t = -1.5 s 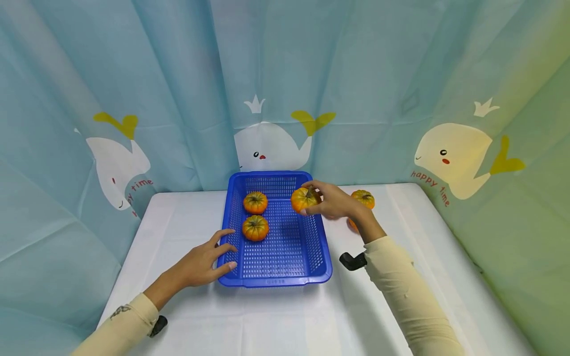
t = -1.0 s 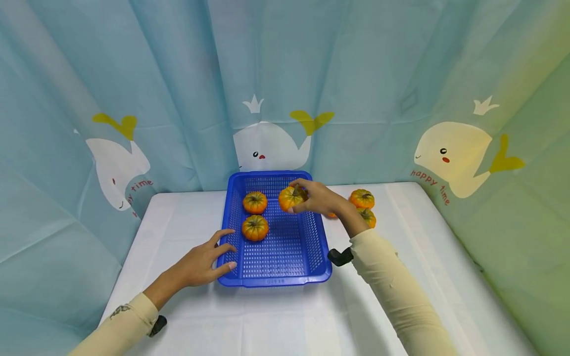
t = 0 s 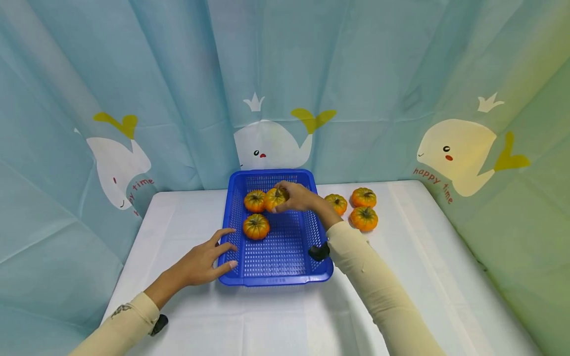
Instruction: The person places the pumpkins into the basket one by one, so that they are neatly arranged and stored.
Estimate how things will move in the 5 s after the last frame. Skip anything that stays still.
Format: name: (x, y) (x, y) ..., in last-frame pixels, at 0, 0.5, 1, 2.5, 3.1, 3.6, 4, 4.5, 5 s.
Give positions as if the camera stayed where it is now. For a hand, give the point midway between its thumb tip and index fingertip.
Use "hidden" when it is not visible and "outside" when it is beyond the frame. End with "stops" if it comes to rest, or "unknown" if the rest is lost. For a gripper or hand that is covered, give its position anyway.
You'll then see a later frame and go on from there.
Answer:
small orange pumpkin: (276, 201) (275, 206) (275, 210) (266, 219) (261, 222) (256, 223) stops
small orange pumpkin: (256, 227) (256, 227) (256, 227) (252, 239) (252, 245) stops
right hand: (285, 199) (284, 204) (284, 209) (278, 217) (274, 218) (270, 219) stops

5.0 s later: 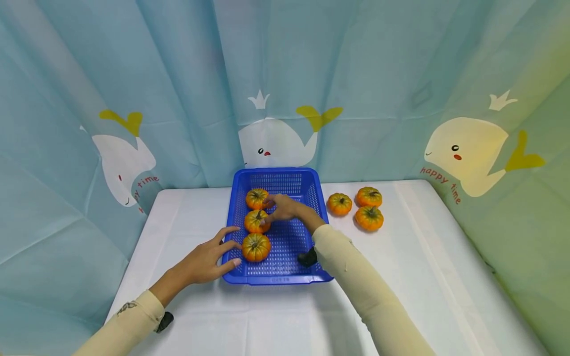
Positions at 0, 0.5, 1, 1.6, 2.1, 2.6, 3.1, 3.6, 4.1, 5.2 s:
right hand: (273, 214) (277, 201) (306, 194) (357, 199) (380, 208) (382, 216) (382, 216) (382, 217) (382, 219) (376, 212)

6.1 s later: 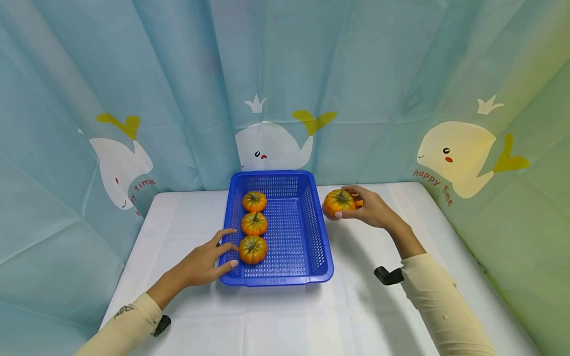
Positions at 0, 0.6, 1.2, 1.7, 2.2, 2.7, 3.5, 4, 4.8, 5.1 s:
small orange pumpkin: (339, 204) (325, 196) (310, 193) (299, 192) (291, 193) (284, 196) (281, 202) stops
right hand: (351, 201) (336, 195) (321, 192) (309, 190) (301, 190) (294, 193) (291, 201) stops

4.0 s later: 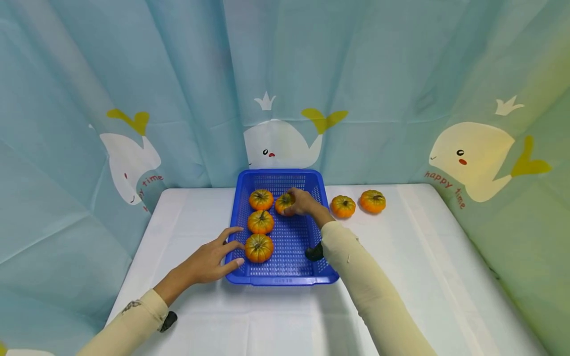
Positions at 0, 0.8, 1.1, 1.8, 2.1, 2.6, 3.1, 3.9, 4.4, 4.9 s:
right hand: (297, 202) (298, 200) (298, 201) (298, 200) (298, 200) (299, 195) (302, 184) (358, 184) (382, 194) (386, 200)

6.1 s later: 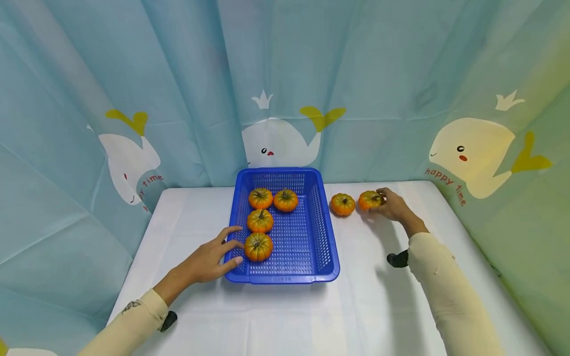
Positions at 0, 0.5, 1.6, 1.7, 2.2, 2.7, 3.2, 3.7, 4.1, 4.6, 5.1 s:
small orange pumpkin: (371, 202) (371, 196) (364, 190) (362, 188) (355, 186) (345, 188) (328, 198) (312, 202) (301, 204) (293, 212) (289, 218)
right hand: (385, 201) (385, 195) (375, 188) (374, 188) (368, 185) (357, 187) (339, 197) (324, 202) (312, 204) (303, 211) (300, 217)

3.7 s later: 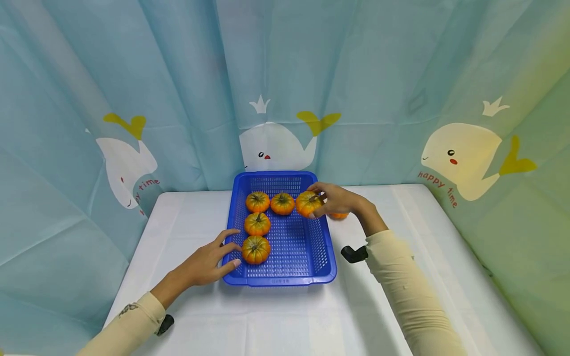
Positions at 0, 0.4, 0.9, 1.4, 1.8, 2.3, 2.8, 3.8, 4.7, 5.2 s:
small orange pumpkin: (309, 205) (298, 207) (290, 215) (286, 221) (286, 223) stops
right hand: (320, 204) (308, 206) (300, 214) (297, 219) (297, 221) (296, 221) (296, 225) (297, 221) (310, 202) (337, 199)

